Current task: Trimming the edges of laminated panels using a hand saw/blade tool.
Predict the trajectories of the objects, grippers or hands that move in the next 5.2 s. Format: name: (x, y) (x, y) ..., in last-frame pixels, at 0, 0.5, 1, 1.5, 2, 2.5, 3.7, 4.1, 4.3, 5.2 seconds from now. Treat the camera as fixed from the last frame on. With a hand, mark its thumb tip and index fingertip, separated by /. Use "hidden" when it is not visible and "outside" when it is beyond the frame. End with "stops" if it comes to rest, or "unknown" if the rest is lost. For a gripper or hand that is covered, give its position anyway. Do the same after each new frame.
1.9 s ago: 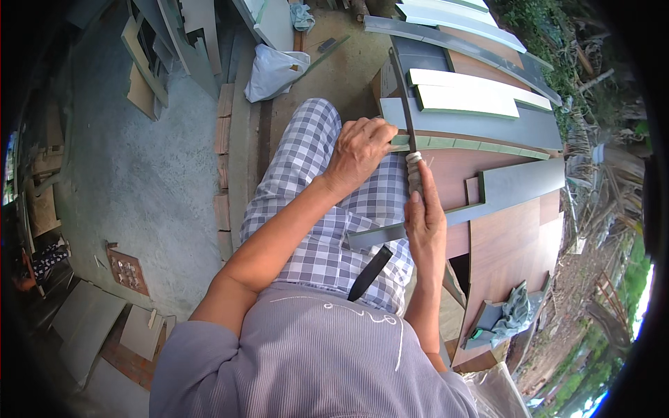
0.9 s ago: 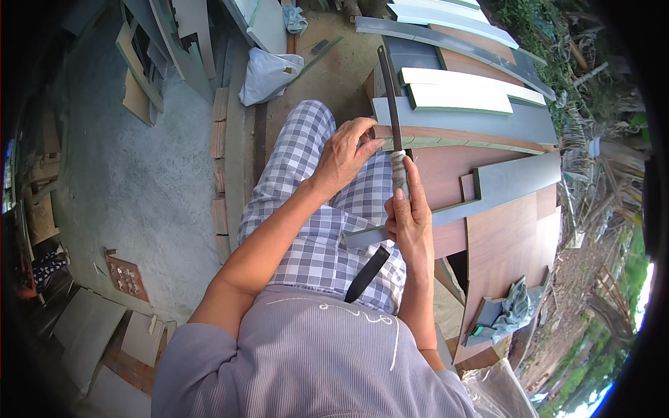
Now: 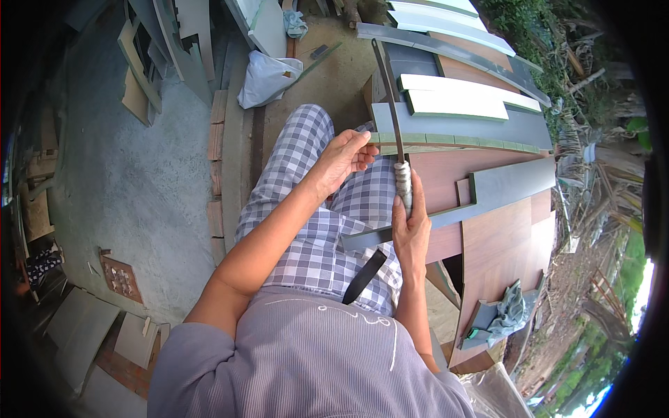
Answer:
hacksaw blade with wrapped handle: (397, 127) (381, 131) (386, 136) (382, 135) (384, 126) (397, 123) (382, 137) (380, 123) (385, 147) (383, 125)
long narrow green-edged laminate strip with cut marks: (463, 140) (455, 125) (452, 124) (451, 124) (453, 129) (451, 127) (450, 127) (455, 129) (451, 128) (458, 127)
left hand: (366, 133)/(367, 140) (369, 129)/(370, 137) (370, 128)/(373, 140) (371, 126)/(369, 138) (378, 144)/(370, 138) (370, 129)/(364, 133) (371, 146)/(366, 134) stops
right hand: (398, 198)/(417, 169) (391, 199)/(406, 167) (397, 205)/(404, 172) (392, 198)/(396, 166) (396, 192)/(399, 157) (406, 193)/(414, 162) (392, 201)/(397, 167) (392, 183)/(395, 148) (397, 209)/(400, 174) (394, 184)/(397, 150)

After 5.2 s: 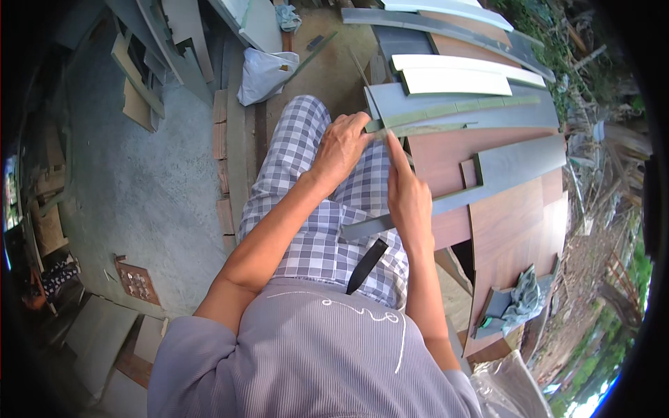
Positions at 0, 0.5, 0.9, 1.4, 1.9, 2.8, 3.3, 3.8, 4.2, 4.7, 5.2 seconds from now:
hacksaw blade with wrapped handle: (377, 110) (375, 102) (377, 121) (377, 119) (380, 120) (382, 122) (381, 124) (377, 115) (379, 121) (394, 77) (387, 116)
left hand: (370, 132)/(365, 122) (368, 127)/(363, 118) (366, 124)/(358, 114) (364, 122)/(358, 112) (369, 125)/(355, 108) (363, 117)/(365, 126) (366, 128)/(361, 119) (368, 130)/(364, 118) (369, 131)/(363, 121) (366, 122)/(354, 114) (365, 114)/(364, 118)
right hand: (393, 169)/(394, 134) (390, 165)/(391, 131) (390, 181)/(394, 148) (394, 181)/(395, 150) (398, 177)/(402, 150) (397, 187)/(401, 154) (394, 187)/(398, 154) (391, 175)/(394, 140) (393, 178)/(396, 144) (408, 164)/(418, 129) (399, 184)/(404, 153)

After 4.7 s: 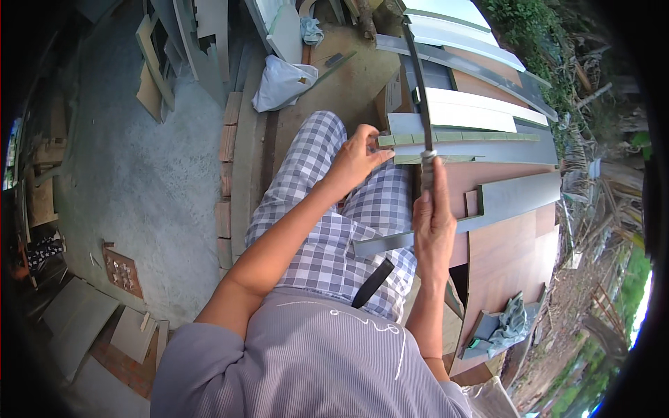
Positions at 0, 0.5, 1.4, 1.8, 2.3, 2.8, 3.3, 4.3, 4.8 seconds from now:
hacksaw blade with wrapped handle: (424, 110) (410, 144) (401, 145) (398, 133) (398, 127) (400, 153) (408, 165) (418, 141) (411, 145)
right hand: (426, 193)/(439, 161) (412, 209)/(420, 181) (407, 207)/(414, 176) (406, 194)/(414, 162) (407, 193)/(412, 161) (411, 212)/(413, 178) (415, 227)/(419, 196) (417, 207)/(428, 178) (412, 210)/(421, 181)

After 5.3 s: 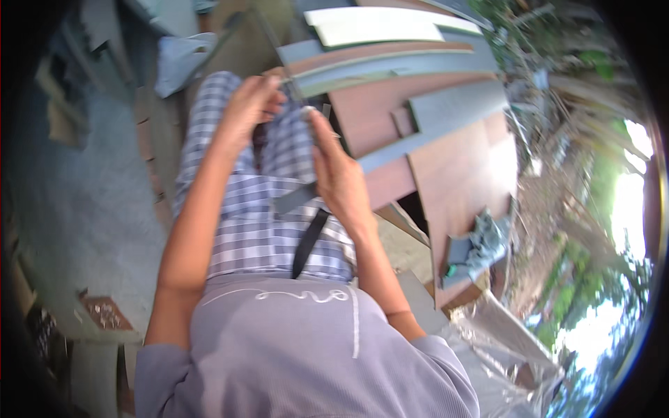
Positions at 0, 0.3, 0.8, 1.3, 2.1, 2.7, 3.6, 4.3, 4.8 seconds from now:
hacksaw blade with wrapped handle: (294, 86) (317, 78) (303, 81) (287, 79) (303, 78) (314, 77) (305, 88) (296, 77) (306, 63)
long narrow green-edged laminate strip with cut marks: (378, 51) (385, 65) (380, 60) (375, 56) (391, 72) (387, 63) (380, 60) (383, 61) (388, 63)
left hand: (281, 78)/(283, 89) (295, 87)/(293, 83) (287, 76)/(292, 91) (271, 72)/(275, 87) (294, 90)/(287, 83) (295, 80)/(298, 91) (298, 96)/(290, 84) (290, 92)/(284, 83) (303, 93)/(297, 84)
right hand: (319, 156)/(319, 117) (334, 150)/(338, 113) (324, 148)/(326, 113) (306, 135)/(307, 97) (326, 138)/(328, 101) (339, 146)/(342, 109) (336, 153)/(333, 115) (324, 144)/(319, 105) (329, 126)/(327, 96)

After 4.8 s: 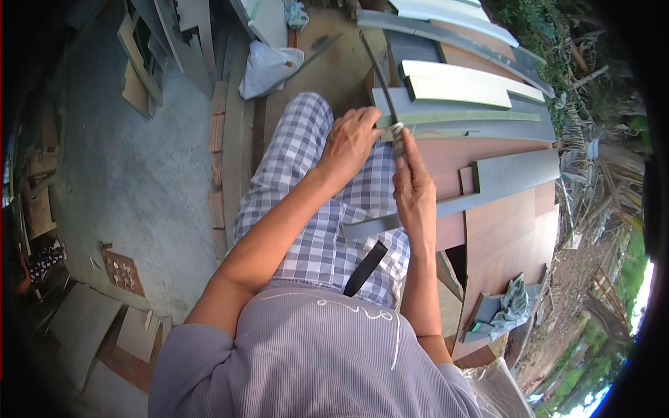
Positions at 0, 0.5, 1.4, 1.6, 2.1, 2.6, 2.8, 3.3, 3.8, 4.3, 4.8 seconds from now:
hacksaw blade with wrapped handle: (389, 101) (393, 117) (388, 122) (387, 121) (385, 130) (387, 129) (385, 115) (385, 113) (410, 88) (387, 122) (387, 120)
left hand: (381, 129)/(376, 119) (368, 108)/(367, 121) (375, 127)/(371, 122) (375, 128)/(370, 122) (373, 138)/(365, 124) (375, 131)/(369, 122) (378, 132)/(373, 122) (376, 136)/(370, 126) (376, 125)/(369, 115) stops
right hand: (400, 165)/(402, 136) (404, 189)/(411, 158) (395, 190)/(403, 160) (395, 188)/(402, 158) (396, 193)/(401, 163) (402, 188)/(405, 155) (401, 171)/(403, 140) (400, 166)/(403, 136) (418, 169)/(428, 132) (402, 186)/(406, 154) (397, 184)/(403, 151)

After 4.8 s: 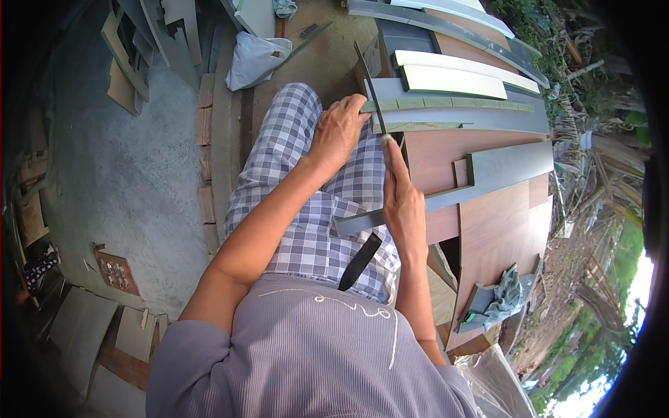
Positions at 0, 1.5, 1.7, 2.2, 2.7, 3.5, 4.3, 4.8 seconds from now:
hacksaw blade with wrapped handle: (378, 111) (378, 110) (379, 114) (380, 116) (378, 120) (375, 107) (379, 93) (381, 98)
right hand: (390, 176)/(395, 142) (387, 169)/(393, 135) (389, 173)/(395, 140) (389, 176)/(395, 143) (391, 179)/(396, 145) (387, 168)/(390, 135) (392, 155)/(395, 124) (391, 161)/(394, 128)

